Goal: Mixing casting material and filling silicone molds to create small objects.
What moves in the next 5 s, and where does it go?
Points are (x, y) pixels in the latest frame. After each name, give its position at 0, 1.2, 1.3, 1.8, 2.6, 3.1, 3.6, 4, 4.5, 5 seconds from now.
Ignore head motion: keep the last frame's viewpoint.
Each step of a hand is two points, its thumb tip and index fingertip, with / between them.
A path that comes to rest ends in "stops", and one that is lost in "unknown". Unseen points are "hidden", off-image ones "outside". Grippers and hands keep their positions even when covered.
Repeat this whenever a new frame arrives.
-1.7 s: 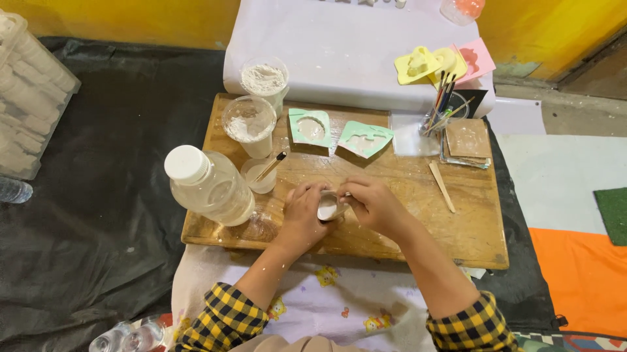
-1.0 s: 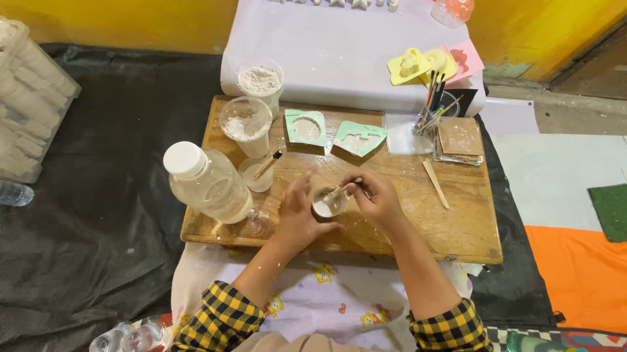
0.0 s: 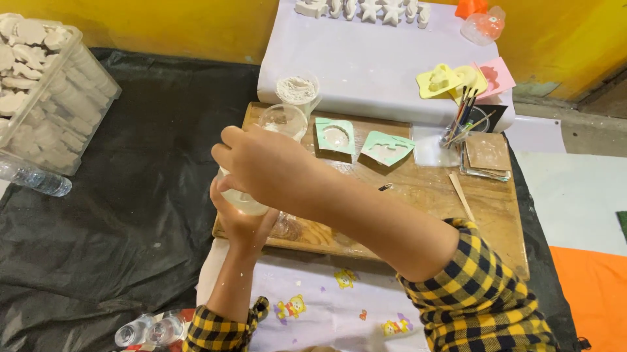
large clear plastic water bottle: (243, 196) (313, 240) (314, 237) (324, 229) (330, 226) (334, 225) (265, 222) (238, 194) (247, 200) (244, 201)
white bottle cap: hidden hidden hidden hidden hidden hidden (346, 221) (232, 161) (229, 163) (227, 165)
left hand: (282, 203)/(216, 179) (320, 270)/(298, 217) (324, 268)/(302, 214) (327, 260)/(312, 204) (331, 255)/(317, 198) (341, 254)/(321, 198) (290, 247)/(231, 204) (270, 204)/(213, 175) (275, 204)/(234, 187) (279, 205)/(211, 180)
right hand: (245, 173)/(242, 194) (312, 277)/(314, 258) (312, 276)/(312, 249) (317, 270)/(312, 252) (324, 269)/(313, 249) (334, 269)/(321, 247) (354, 222)/(338, 204) (255, 173)/(228, 160) (232, 189)/(241, 165) (227, 181)/(244, 162)

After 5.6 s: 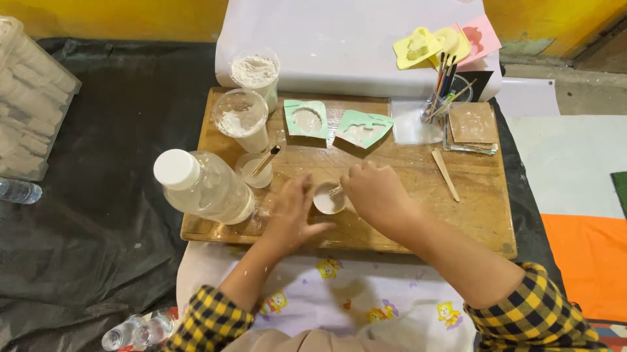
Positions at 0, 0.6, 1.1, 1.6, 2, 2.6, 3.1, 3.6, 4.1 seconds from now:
wooden stirring brush with black tip: (338, 190) (337, 193) (330, 190) (332, 202) (339, 192) (328, 187) (319, 199) (335, 196) (338, 199)
left hand: (328, 230)/(309, 177) (336, 216)/(327, 183) (336, 216)/(327, 184) (338, 215)/(328, 185) (336, 214)/(328, 184) (335, 215)/(327, 186) (331, 212)/(326, 184) (333, 215)/(326, 184) (335, 218)/(326, 187)
right hand: (353, 190)/(354, 187) (357, 182)/(359, 192) (342, 187)/(345, 190) (344, 196)/(346, 198) (354, 189)/(355, 192) (343, 182)/(350, 187) (333, 196)/(330, 198) (357, 186)/(353, 192) (363, 191)/(363, 196)

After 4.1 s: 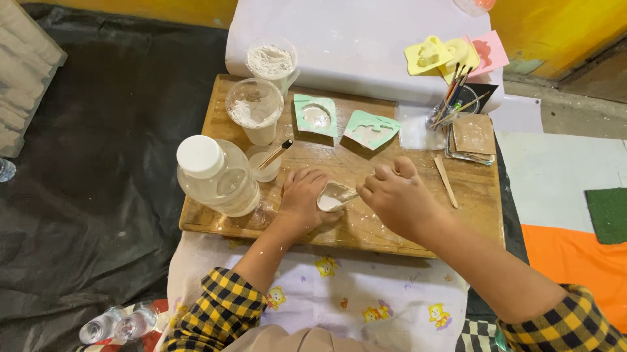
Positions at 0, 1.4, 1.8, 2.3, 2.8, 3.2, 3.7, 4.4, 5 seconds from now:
wooden stirring brush with black tip: (350, 197) (345, 202) (344, 192) (349, 186) (339, 186) (340, 188) (334, 184) (351, 192) (354, 196)
right hand: (373, 190)/(373, 196) (357, 199)/(357, 201) (354, 199)/(351, 201) (361, 187)/(361, 192) (365, 172)/(357, 179) (367, 177)/(360, 182) (363, 176)/(354, 185) (373, 183)/(370, 186) (373, 191)/(379, 192)

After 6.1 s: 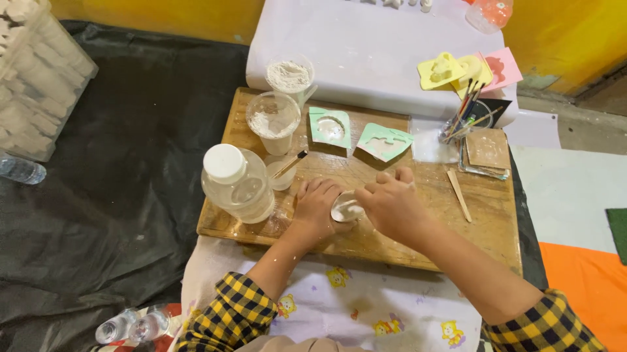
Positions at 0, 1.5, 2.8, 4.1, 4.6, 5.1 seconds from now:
wooden stirring brush with black tip: (351, 203) (357, 190) (357, 190) (352, 197) (349, 206) (352, 206)
clear plastic spoon: (303, 99) (286, 109) hidden (299, 99) (299, 99) hidden
left hand: (353, 225)/(344, 196) (340, 221)/(334, 198) (353, 225)/(339, 193) stops
right hand: (364, 200)/(367, 201) (316, 79)/(303, 91) (381, 214)/(370, 218) (364, 192)/(366, 194) (361, 198)/(364, 205) (366, 202)/(362, 208)

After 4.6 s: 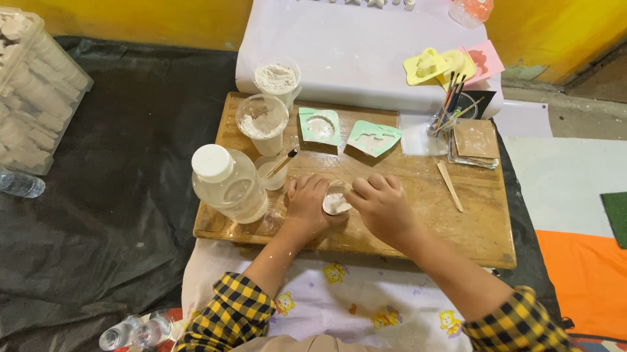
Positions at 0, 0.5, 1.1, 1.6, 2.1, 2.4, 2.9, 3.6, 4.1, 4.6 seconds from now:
wooden stirring brush with black tip: (344, 202) (347, 202) (343, 196) (343, 192) (347, 191) (340, 200) (349, 195) (339, 189) (343, 190) (338, 190)
right hand: (354, 194)/(358, 200) (360, 198)/(356, 204) (360, 188)/(356, 195) (364, 189)/(357, 191) (368, 182)/(361, 189) (356, 195)/(352, 198) (363, 196)/(363, 204) (349, 185)/(353, 195) (362, 176)/(365, 189) (361, 173)/(360, 190)

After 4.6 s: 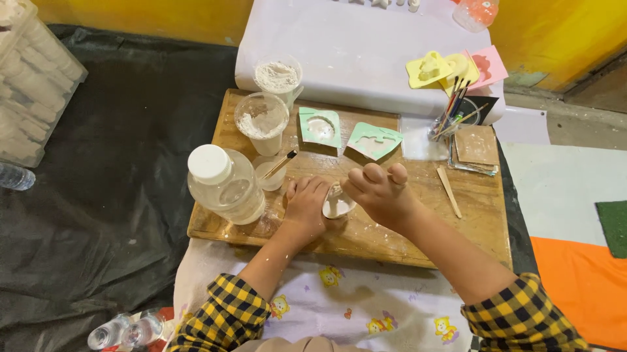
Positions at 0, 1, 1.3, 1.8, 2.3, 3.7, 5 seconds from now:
wooden stirring brush with black tip: (337, 193) (342, 199) (349, 205) (350, 203) (348, 204) (350, 197) (344, 194)
right hand: (362, 176)/(361, 193) (360, 197)/(353, 200) (368, 199)/(362, 204) (370, 202)/(364, 205) (368, 203)/(359, 204) (373, 197)/(366, 196) (273, 93)/(271, 104)

